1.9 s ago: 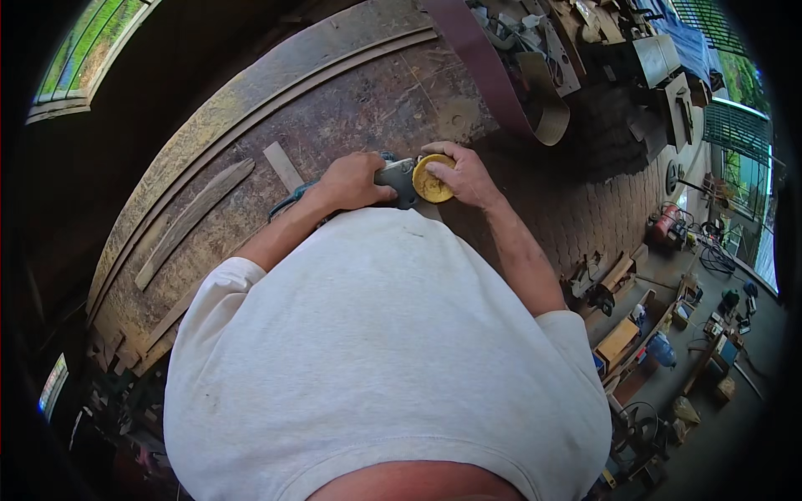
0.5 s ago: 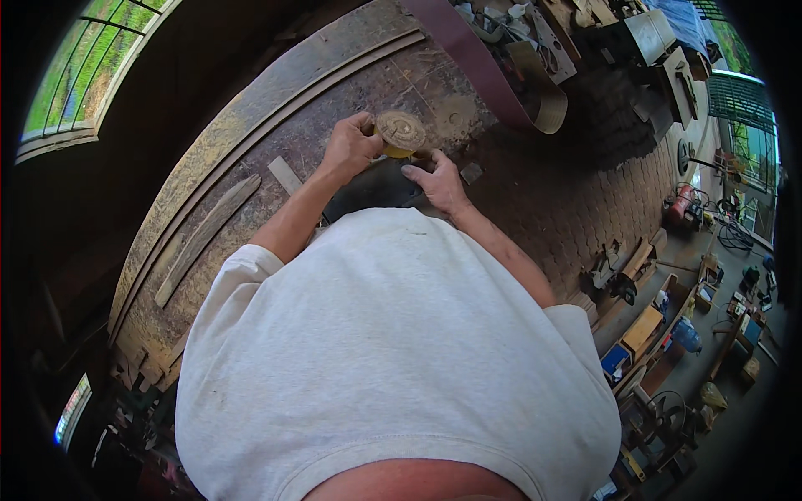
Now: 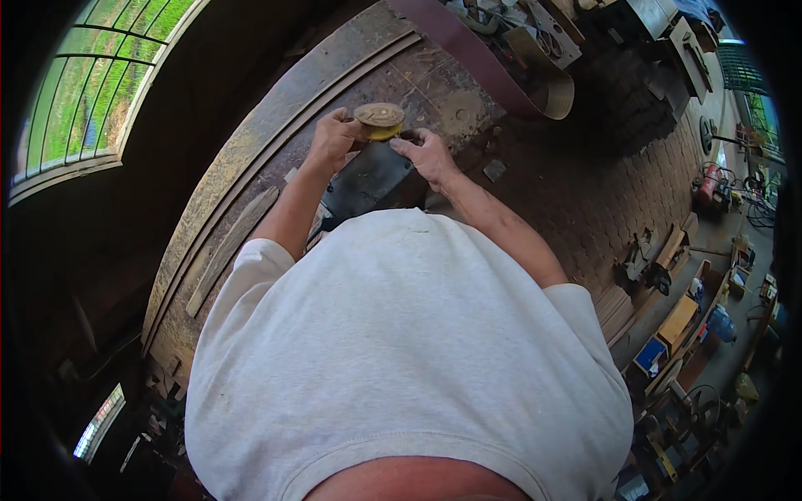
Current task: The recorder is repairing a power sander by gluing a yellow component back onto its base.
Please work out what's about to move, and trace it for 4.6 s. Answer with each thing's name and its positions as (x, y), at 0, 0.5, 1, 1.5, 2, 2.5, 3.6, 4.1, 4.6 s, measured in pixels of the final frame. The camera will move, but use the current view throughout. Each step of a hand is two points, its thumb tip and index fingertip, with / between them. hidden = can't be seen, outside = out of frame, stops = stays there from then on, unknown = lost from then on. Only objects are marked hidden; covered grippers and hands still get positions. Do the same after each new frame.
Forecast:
teal power sander: (366, 183) (361, 178) (354, 173) (354, 178) (343, 166) (351, 174) stops
round yellow foam sanding pad: (380, 120) (370, 111) (362, 111) (339, 107) (307, 108) (307, 131) (494, 188) (570, 245) (616, 262)
left hand: (368, 127)/(364, 124) (359, 116)/(359, 115) (349, 118)/(342, 117) (323, 119)/(325, 116) (287, 128)/(297, 124) (296, 150)/(297, 145) (480, 184)/(488, 178) (566, 244)/(568, 238) (603, 221)/(593, 226)
right hand: (393, 143)/(398, 138) (384, 138)/(390, 136) (369, 141)/(386, 124) (379, 147)/(385, 146) (339, 118)/(361, 108) (378, 122)/(388, 119) (507, 214)/(506, 210) (577, 253)/(595, 239) (625, 264)/(621, 260)

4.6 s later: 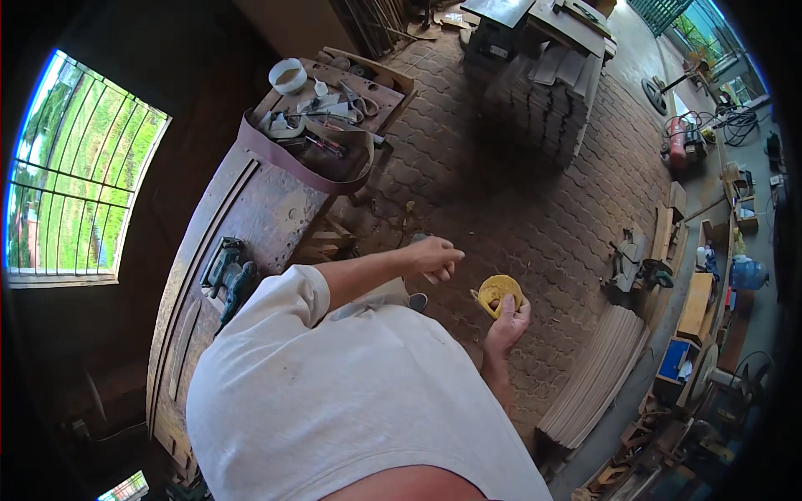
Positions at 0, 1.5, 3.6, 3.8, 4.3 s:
round yellow foam sanding pad: (499, 296) (539, 72) (646, 290) (629, 337) (638, 360)
large metal scissors: (357, 101) (342, 100) (665, 307) (651, 339) (654, 385)
left hand: (462, 255)/(455, 265) (351, 114)/(349, 119) (649, 280)/(642, 295) (639, 320)/(631, 320) (645, 366)/(633, 377)
right hand: (509, 293)/(509, 290) (544, 70)/(541, 72) (654, 294)/(651, 297) (631, 343)/(626, 341) (638, 368)/(632, 366)

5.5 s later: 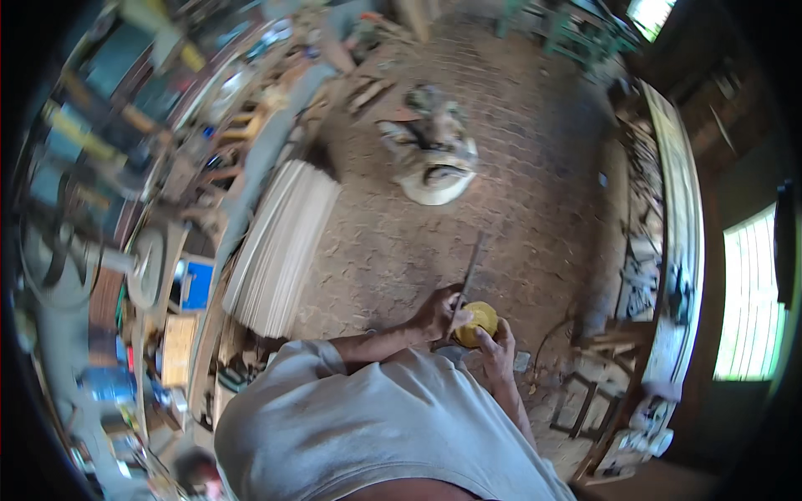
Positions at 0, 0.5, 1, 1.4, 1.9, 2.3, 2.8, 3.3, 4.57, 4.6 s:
round yellow foam sanding pad: (475, 324) (558, 314) (631, 307) (653, 327) (677, 341) (681, 348) (699, 349) (702, 345) stops
large metal scissors: (462, 294) (620, 287) (666, 268) (685, 285) (710, 321) (715, 327) (730, 319) (727, 316) (732, 324) (732, 324)
left hand: (473, 314)/(474, 303) (564, 304)/(562, 298) (616, 280)/(612, 276) (637, 288)/(636, 287) (668, 313)/(670, 311) (676, 326)/(674, 323) (695, 319)/(701, 320) stops
right hand: (477, 328)/(482, 315) (566, 313)/(557, 314) (635, 311)/(630, 315) (656, 331)/(651, 331) (680, 346)/(675, 345) (683, 352)/(679, 351) (699, 353)/(698, 352) (704, 349)/(701, 349) (700, 337)/(699, 351) (699, 337)/(698, 350)

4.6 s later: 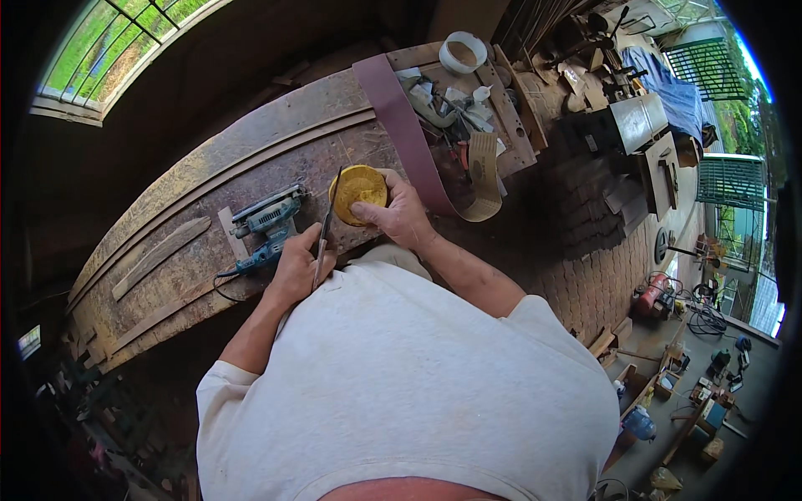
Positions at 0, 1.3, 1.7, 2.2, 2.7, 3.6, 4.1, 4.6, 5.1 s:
round yellow foam sanding pad: (358, 195) (362, 192) (372, 184) (368, 146) (366, 151) (397, 211) (411, 218) (406, 204) (407, 203)
large metal scissors: (326, 225) (329, 226) (341, 215) (330, 188) (333, 176) stops
left hand: (332, 252)/(329, 246) (334, 252)/(329, 244) (341, 245)/(337, 233) (341, 202)/(336, 201) (354, 211)/(341, 211) (381, 201)/(381, 201) (402, 220)/(393, 219) (403, 204)/(400, 202) (401, 177)/(393, 184)
right hand: (356, 208)/(365, 165) (359, 213)/(360, 192) (378, 180)/(373, 174) (381, 133)/(373, 142) (373, 140)/(368, 138) (411, 193)/(403, 186) (434, 206)/(428, 200) (429, 188)/(429, 184) (415, 178)/(415, 176)

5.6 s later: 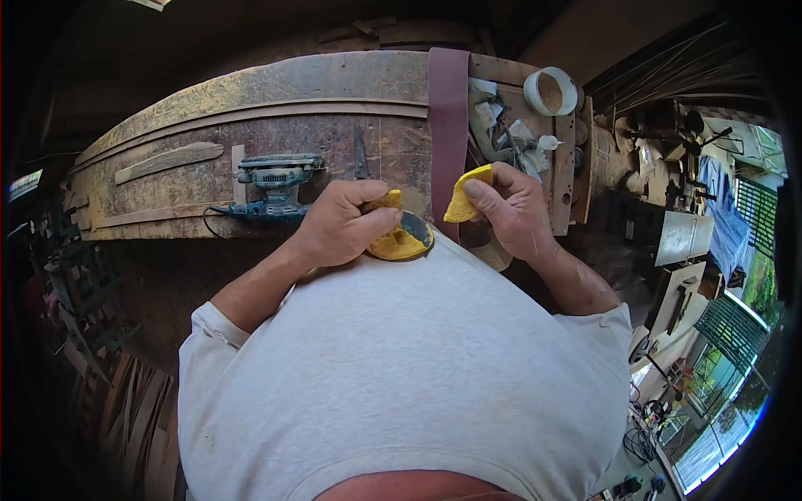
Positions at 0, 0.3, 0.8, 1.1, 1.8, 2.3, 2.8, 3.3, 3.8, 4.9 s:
teal power sander: (276, 187) (276, 187) (276, 187) (276, 187) (277, 190) (261, 199) (260, 202) (260, 201) (266, 198) (274, 207)
round yellow foam sanding pad: (400, 234) (397, 169) stops
small yellow foam piece: (466, 195) (438, 165) (393, 198) (329, 215) (224, 203) (230, 209) (231, 211) (234, 212) (223, 180) (241, 222)
left hand: (396, 213)/(378, 223) (393, 180)/(389, 178) (384, 184)/(391, 189) (327, 222)/(328, 222) (222, 209)/(221, 214) (238, 209)/(238, 214) (244, 205)/(243, 219) (247, 211)/(247, 220) (229, 183)/(230, 184) (255, 219)/(253, 226)
right hand: (468, 187)/(463, 188) (446, 171)/(443, 156) (411, 199)/(406, 188) (363, 205)/(364, 190) (320, 143)/(314, 154) (313, 189)/(311, 181) (303, 195)/(310, 186) (303, 192)/(308, 182) (315, 183)/(313, 178) (294, 190)/(310, 175)

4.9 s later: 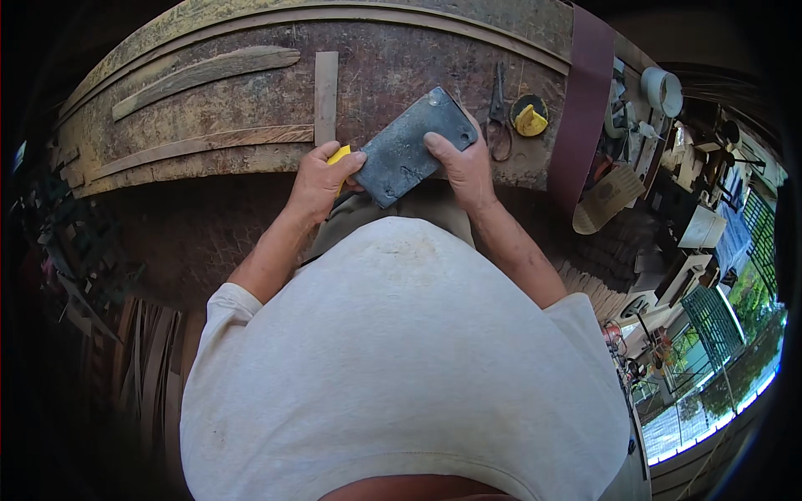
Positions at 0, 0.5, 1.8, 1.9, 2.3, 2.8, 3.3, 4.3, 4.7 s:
teal power sander: (414, 147) (441, 151) (433, 153) (433, 152) (433, 137) (433, 130) (429, 133) (402, 124) (395, 108)
small yellow foam piece: (340, 157) (385, 200) (368, 113) (377, 116) (382, 122) (380, 118) (382, 118) (385, 127) (389, 127)
left hand: (364, 155)/(356, 162) (408, 203)/(404, 206) (375, 118)/(373, 117) (380, 120)/(377, 119) (381, 124)/(365, 126) (381, 123)/(364, 127) (388, 115)/(372, 117) (380, 124)/(362, 136) (383, 126)/(362, 133)
right hand: (439, 127)/(444, 107) (439, 143)/(432, 107) (433, 126)/(444, 77) (435, 126)/(449, 79) (436, 124)/(445, 81) (437, 125)/(444, 83) (435, 123)/(444, 80) (424, 113)/(451, 70) (424, 111)/(453, 72)

